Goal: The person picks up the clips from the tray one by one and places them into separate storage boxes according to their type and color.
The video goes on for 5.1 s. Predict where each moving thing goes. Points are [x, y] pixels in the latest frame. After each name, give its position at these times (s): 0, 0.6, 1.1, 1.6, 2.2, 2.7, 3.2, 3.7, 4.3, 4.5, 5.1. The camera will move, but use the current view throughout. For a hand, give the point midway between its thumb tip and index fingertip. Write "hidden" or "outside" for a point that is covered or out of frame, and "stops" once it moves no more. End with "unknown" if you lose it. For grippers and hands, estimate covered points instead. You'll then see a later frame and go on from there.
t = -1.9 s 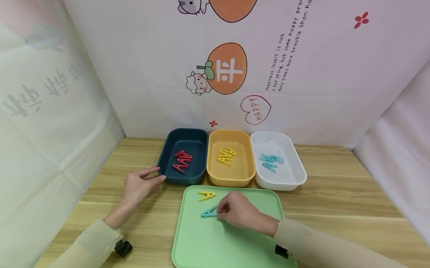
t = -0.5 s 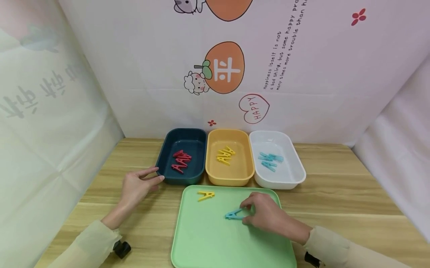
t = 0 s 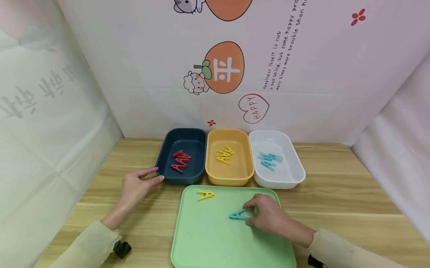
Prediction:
light blue plastic clip: [238, 215] [239, 216] [239, 218] [239, 217] [247, 198] [256, 179] [265, 161] [269, 147] [266, 142] stops
right hand: [248, 217] [250, 218] [249, 220] [249, 216] [258, 197] [268, 177] [278, 159] [279, 147] [275, 141] stops

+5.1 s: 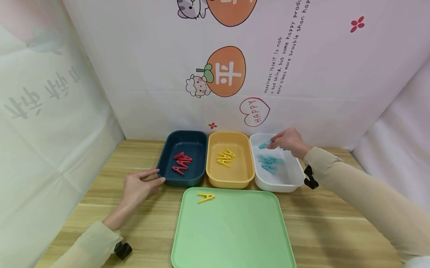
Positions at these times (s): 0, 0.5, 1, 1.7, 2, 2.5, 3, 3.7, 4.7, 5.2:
light blue plastic clip: [265, 144] [264, 148] [262, 161] stops
right hand: [273, 144] [272, 147] [271, 155] [278, 163] [279, 171] [278, 198] [262, 210] [236, 206] [212, 202] [218, 206]

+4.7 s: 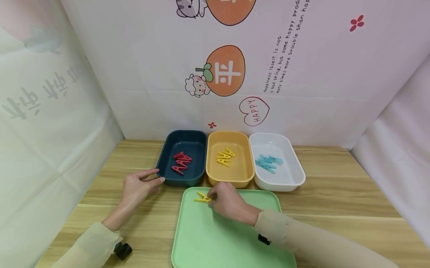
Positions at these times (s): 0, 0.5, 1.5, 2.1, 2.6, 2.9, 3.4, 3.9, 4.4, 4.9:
yellow plastic clip: [204, 198] [209, 205] [238, 216] [244, 216] [246, 217] [246, 217] [247, 215] [246, 215] [246, 208] [244, 182]
right hand: [211, 201] [218, 205] [249, 218] [254, 219] [254, 220] [254, 221] [254, 219] [252, 214] [252, 207] [251, 184]

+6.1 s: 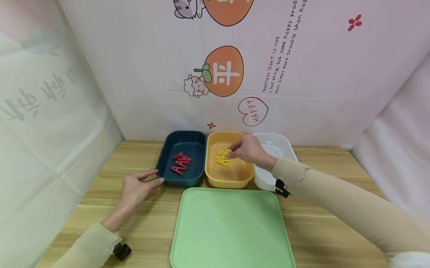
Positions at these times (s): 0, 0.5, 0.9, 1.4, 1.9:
yellow plastic clip: [225, 156] [222, 157] [220, 159] [218, 161] [218, 166]
right hand: [232, 153] [228, 157] [224, 158] [220, 158] [225, 160]

